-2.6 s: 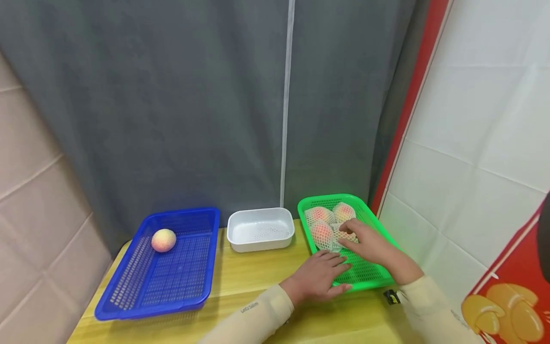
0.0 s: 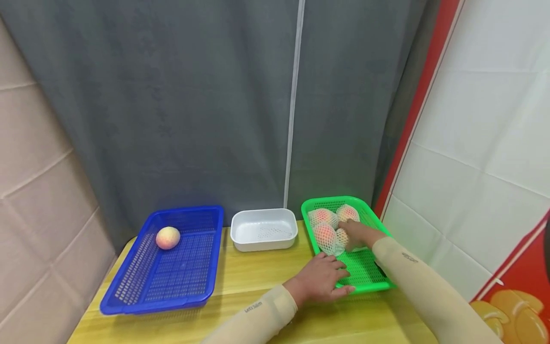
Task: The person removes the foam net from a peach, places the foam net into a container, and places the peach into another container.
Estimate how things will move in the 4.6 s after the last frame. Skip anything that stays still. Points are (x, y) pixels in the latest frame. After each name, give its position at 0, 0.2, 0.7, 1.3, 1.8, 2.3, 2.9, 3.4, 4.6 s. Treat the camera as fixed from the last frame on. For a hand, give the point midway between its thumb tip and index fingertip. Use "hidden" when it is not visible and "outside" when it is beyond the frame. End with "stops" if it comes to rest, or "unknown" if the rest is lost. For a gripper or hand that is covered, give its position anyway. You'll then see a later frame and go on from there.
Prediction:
yellow-red peach: (347, 237) (347, 236) (350, 227) (345, 230) (335, 233) (321, 237) (294, 252) (281, 258) (273, 278)
white foam net: (345, 238) (345, 237) (347, 228) (342, 231) (332, 233) (317, 237) (291, 253) (278, 259) (270, 279)
left hand: (353, 285) (353, 285) (353, 285) (352, 285) (319, 261) (288, 260) (267, 267) (258, 270) (254, 272)
right hand: (344, 242) (345, 240) (349, 230) (342, 233) (334, 234) (318, 239) (294, 256) (280, 263) (271, 285)

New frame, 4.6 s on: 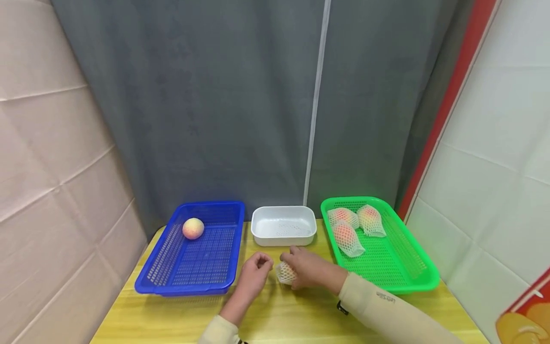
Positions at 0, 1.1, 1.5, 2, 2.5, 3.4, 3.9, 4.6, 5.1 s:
yellow-red peach: (290, 272) (286, 275) (292, 273) (292, 273) (291, 272) (292, 268) (295, 251) (299, 237) (298, 239)
white foam net: (287, 273) (284, 276) (290, 274) (290, 274) (289, 273) (289, 269) (290, 251) (296, 238) (294, 240)
left hand: (272, 265) (272, 263) (271, 267) (270, 269) (269, 270) (269, 267) (269, 260) (266, 251) (274, 245)
right hand: (288, 279) (280, 278) (293, 262) (295, 264) (289, 269) (287, 267) (290, 251) (294, 237) (292, 239)

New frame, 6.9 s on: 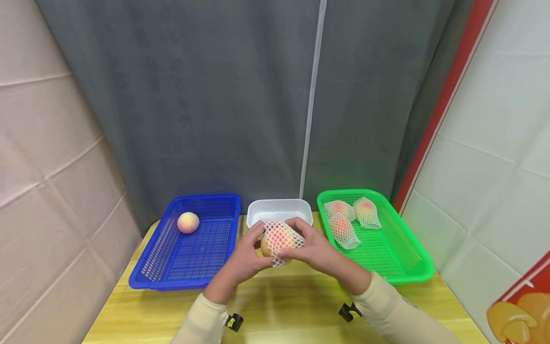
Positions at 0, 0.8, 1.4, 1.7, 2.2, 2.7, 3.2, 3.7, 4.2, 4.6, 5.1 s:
yellow-red peach: (278, 241) (270, 245) (268, 243) (265, 242) (264, 244) (264, 245) (266, 245) (265, 246) (264, 246) stops
white foam net: (282, 240) (283, 240) (292, 241) (288, 223) (286, 199) (283, 201) (285, 204) (284, 206) (282, 216) stops
left hand: (280, 245) (274, 248) (275, 243) (271, 241) (269, 243) (270, 244) (271, 243) (271, 244) (270, 244) stops
right hand: (278, 241) (284, 245) (290, 243) (300, 225) (295, 202) (291, 201) (293, 205) (291, 206) (284, 221) stops

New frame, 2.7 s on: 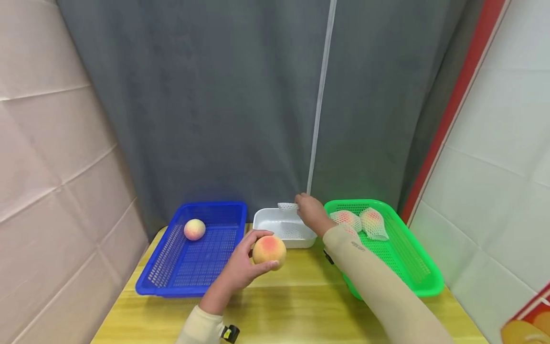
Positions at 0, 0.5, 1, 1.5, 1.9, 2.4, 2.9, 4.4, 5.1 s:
yellow-red peach: (269, 252) (271, 252) (270, 253) (269, 253) (267, 251) (265, 251) (267, 252) (272, 256) (258, 257)
white foam net: (289, 207) (290, 211) (290, 213) (288, 223) (290, 224) (290, 224) (295, 226) stops
left hand: (275, 251) (276, 250) (276, 251) (275, 251) (272, 250) (271, 250) (273, 250) (277, 255) (263, 258)
right hand: (297, 209) (299, 213) (297, 214) (290, 229) (291, 231) (291, 232) (293, 224) (302, 260) (300, 267)

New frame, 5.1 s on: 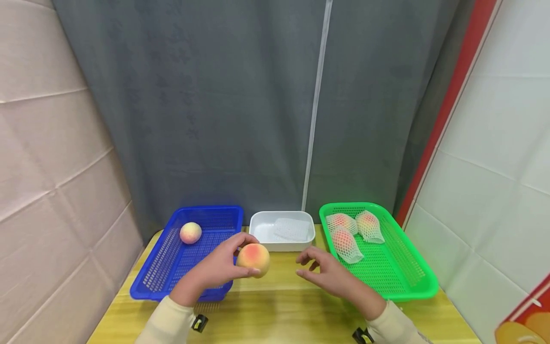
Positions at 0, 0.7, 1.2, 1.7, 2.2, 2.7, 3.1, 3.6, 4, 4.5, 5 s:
yellow-red peach: (253, 260) (232, 242) (220, 232) (212, 221) (207, 216) (208, 216) (210, 224) (212, 228) stops
left hand: (259, 261) (237, 244) (223, 232) (212, 220) (208, 214) (206, 214) (209, 224) stops
right hand: (296, 270) (296, 277) (297, 282) (296, 284) (296, 286) (297, 287) stops

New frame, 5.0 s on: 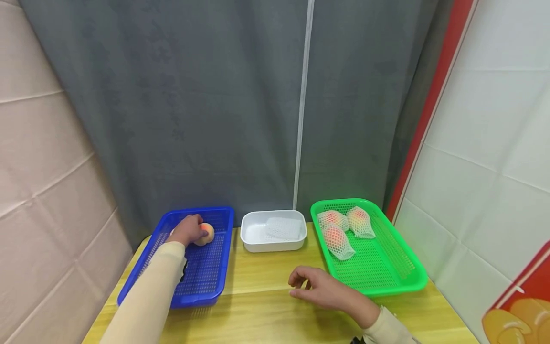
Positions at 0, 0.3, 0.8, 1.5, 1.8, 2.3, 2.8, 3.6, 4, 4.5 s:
left hand: (201, 230) (205, 223) (227, 225) (272, 274) (274, 281) (293, 272) (332, 270) (361, 274) stops
right hand: (290, 292) (290, 292) (290, 290) (292, 289) (292, 289) (308, 273) (335, 255) (348, 238) (345, 230) (331, 229)

